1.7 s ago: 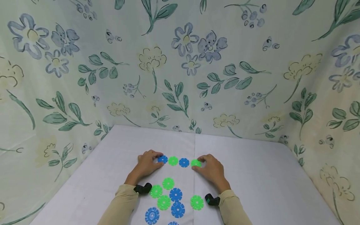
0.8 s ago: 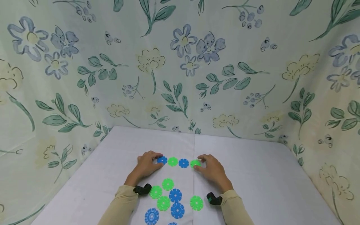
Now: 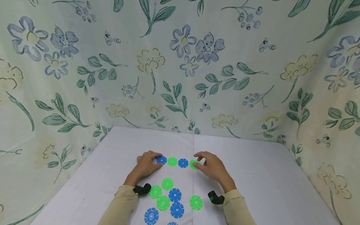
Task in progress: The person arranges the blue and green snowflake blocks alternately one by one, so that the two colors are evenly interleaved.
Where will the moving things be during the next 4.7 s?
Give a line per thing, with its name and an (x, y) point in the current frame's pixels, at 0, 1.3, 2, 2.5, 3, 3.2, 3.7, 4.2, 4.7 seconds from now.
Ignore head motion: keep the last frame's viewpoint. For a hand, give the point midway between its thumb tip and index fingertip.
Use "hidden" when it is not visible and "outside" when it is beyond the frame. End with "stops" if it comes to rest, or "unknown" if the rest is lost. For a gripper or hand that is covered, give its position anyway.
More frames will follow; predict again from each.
right hand: (197, 162) (184, 184) (180, 194) (178, 194) stops

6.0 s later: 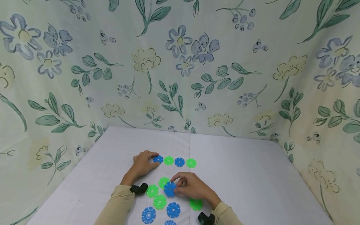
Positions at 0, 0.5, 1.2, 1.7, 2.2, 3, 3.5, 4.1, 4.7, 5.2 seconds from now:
blue snowflake block: (170, 189) (174, 178) (190, 159) (198, 154) (202, 157) (202, 163) stops
right hand: (175, 188) (179, 177) (195, 159) (204, 155) (207, 157) (207, 162) (207, 164) stops

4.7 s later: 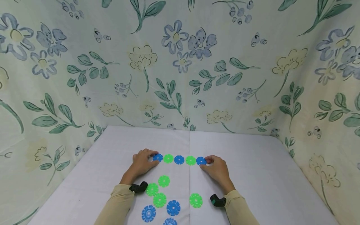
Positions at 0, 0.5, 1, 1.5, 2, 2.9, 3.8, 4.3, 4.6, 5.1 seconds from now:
right hand: (206, 164) (206, 164) (206, 163) (203, 160) (195, 163) (197, 181) (197, 200) (198, 202) stops

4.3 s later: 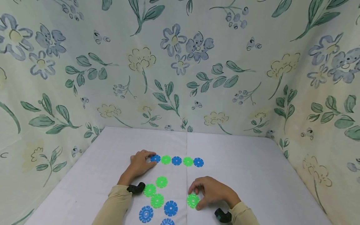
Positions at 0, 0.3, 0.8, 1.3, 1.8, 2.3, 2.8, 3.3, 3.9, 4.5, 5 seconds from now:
green snowflake block: (193, 201) (193, 201) (193, 201) (193, 201) (193, 200) (194, 192) (198, 180) (201, 169) (204, 164) (209, 158) (210, 161)
right hand: (196, 202) (195, 203) (195, 203) (195, 204) (195, 201) (197, 193) (201, 182) (204, 171) (205, 166) (211, 159) (213, 161)

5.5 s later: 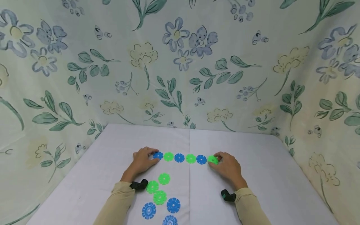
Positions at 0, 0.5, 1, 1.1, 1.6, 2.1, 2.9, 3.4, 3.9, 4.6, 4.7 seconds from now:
left hand: (161, 156) (162, 155) (161, 156) (161, 156) (161, 156) (161, 156) (161, 156) (159, 153) (159, 153) (149, 174) (147, 176)
right hand: (216, 161) (216, 161) (215, 161) (216, 161) (215, 162) (215, 162) (216, 162) (210, 158) (197, 164) (173, 180) (171, 182)

